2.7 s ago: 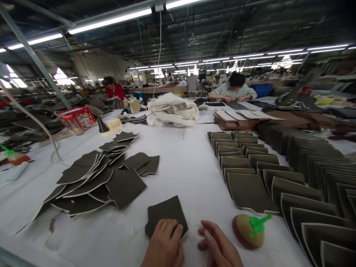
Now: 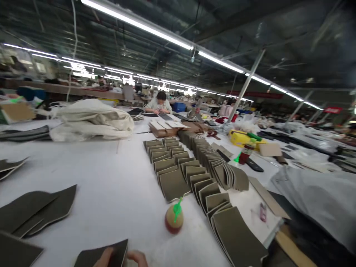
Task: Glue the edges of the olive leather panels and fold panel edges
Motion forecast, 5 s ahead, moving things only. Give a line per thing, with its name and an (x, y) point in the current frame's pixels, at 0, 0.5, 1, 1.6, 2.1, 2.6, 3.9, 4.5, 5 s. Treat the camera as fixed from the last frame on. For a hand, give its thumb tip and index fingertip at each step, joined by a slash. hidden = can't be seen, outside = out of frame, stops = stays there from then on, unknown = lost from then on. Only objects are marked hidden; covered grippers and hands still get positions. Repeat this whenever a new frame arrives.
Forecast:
glue squeeze bottle with green nozzle: (174, 218) (174, 218) (167, 223) (170, 220) (167, 222) (163, 221) (156, 227) (158, 226) (154, 240)

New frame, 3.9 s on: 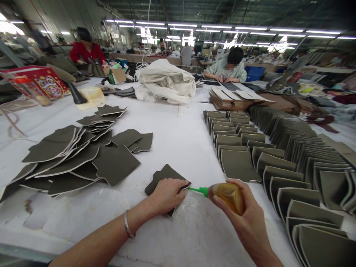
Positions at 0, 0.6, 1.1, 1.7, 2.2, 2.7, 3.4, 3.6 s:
glue squeeze bottle with green nozzle: (225, 197) (227, 197) (221, 205) (215, 216) (218, 212) (216, 214) (224, 205) (226, 202)
right hand: (217, 194)/(227, 183) (220, 194)/(229, 184) (217, 201)/(224, 189) (213, 212)/(218, 198) (214, 215)/(220, 199) (215, 213)/(219, 197) (221, 202)/(229, 189) (223, 201)/(231, 189)

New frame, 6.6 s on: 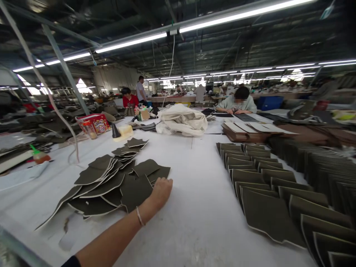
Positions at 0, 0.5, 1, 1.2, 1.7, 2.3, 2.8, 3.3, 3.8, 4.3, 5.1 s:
glue squeeze bottle with green nozzle: hidden hidden outside outside outside (245, 247) (236, 243) (238, 239) (234, 255) (234, 263) (237, 264)
olive leather panel: (160, 175) (164, 179) (184, 235) (181, 234) (180, 225) (178, 221) (178, 220) (178, 222) stops
left hand: (168, 187)/(170, 189) (166, 190)/(170, 192) (180, 241)/(189, 235) (196, 247)/(195, 224) (197, 243)/(197, 227) (191, 235)/(199, 227) (190, 234)/(201, 224) (189, 235)/(201, 223) stops

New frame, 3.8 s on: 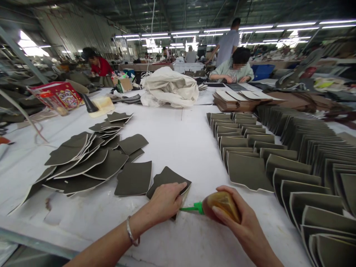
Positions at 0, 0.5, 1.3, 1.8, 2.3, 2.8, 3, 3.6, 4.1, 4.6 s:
glue squeeze bottle with green nozzle: (220, 207) (220, 212) (222, 213) (226, 206) (219, 216) (225, 195) (223, 202) (226, 195) (227, 196) (227, 211)
right hand: (217, 201)/(221, 188) (216, 212)/(219, 196) (219, 211)/(222, 195) (221, 207)/(224, 192) (218, 217)/(220, 201) (223, 195)/(228, 184) (222, 199)/(225, 186) (224, 193)/(228, 184) (225, 194)/(232, 185) (226, 205)/(225, 199)

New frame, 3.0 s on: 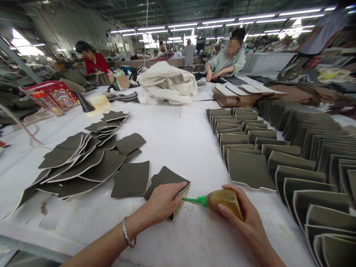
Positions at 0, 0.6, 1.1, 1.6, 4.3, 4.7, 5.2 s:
glue squeeze bottle with green nozzle: (222, 202) (225, 196) (226, 196) (227, 214) hidden hidden (249, 214)
olive leather panel: (166, 188) (166, 188) (165, 188) (166, 189) (255, 175) stops
olive leather panel: (131, 179) (131, 179) (131, 179) (131, 179) (133, 189) (163, 201) (163, 200)
left hand: (177, 194)/(187, 183) (176, 194)/(188, 183) (177, 194)/(188, 184) (175, 196)/(187, 185) (146, 194)/(152, 188) (177, 218)/(179, 202) (174, 211)/(180, 200)
right hand: (221, 200)/(225, 186) (223, 194)/(227, 183) (225, 195)/(232, 184) (226, 208)/(224, 200) unknown

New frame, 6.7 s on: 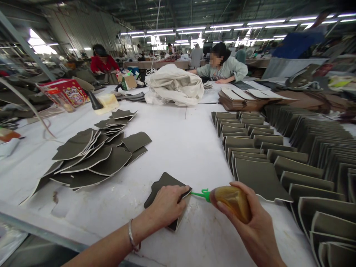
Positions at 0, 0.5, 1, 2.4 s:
glue squeeze bottle with green nozzle: (229, 201) (229, 200) (228, 213) (225, 229)
right hand: (222, 201)/(230, 186) (223, 200)/(230, 186) (223, 207)/(229, 193) (220, 226)/(225, 206)

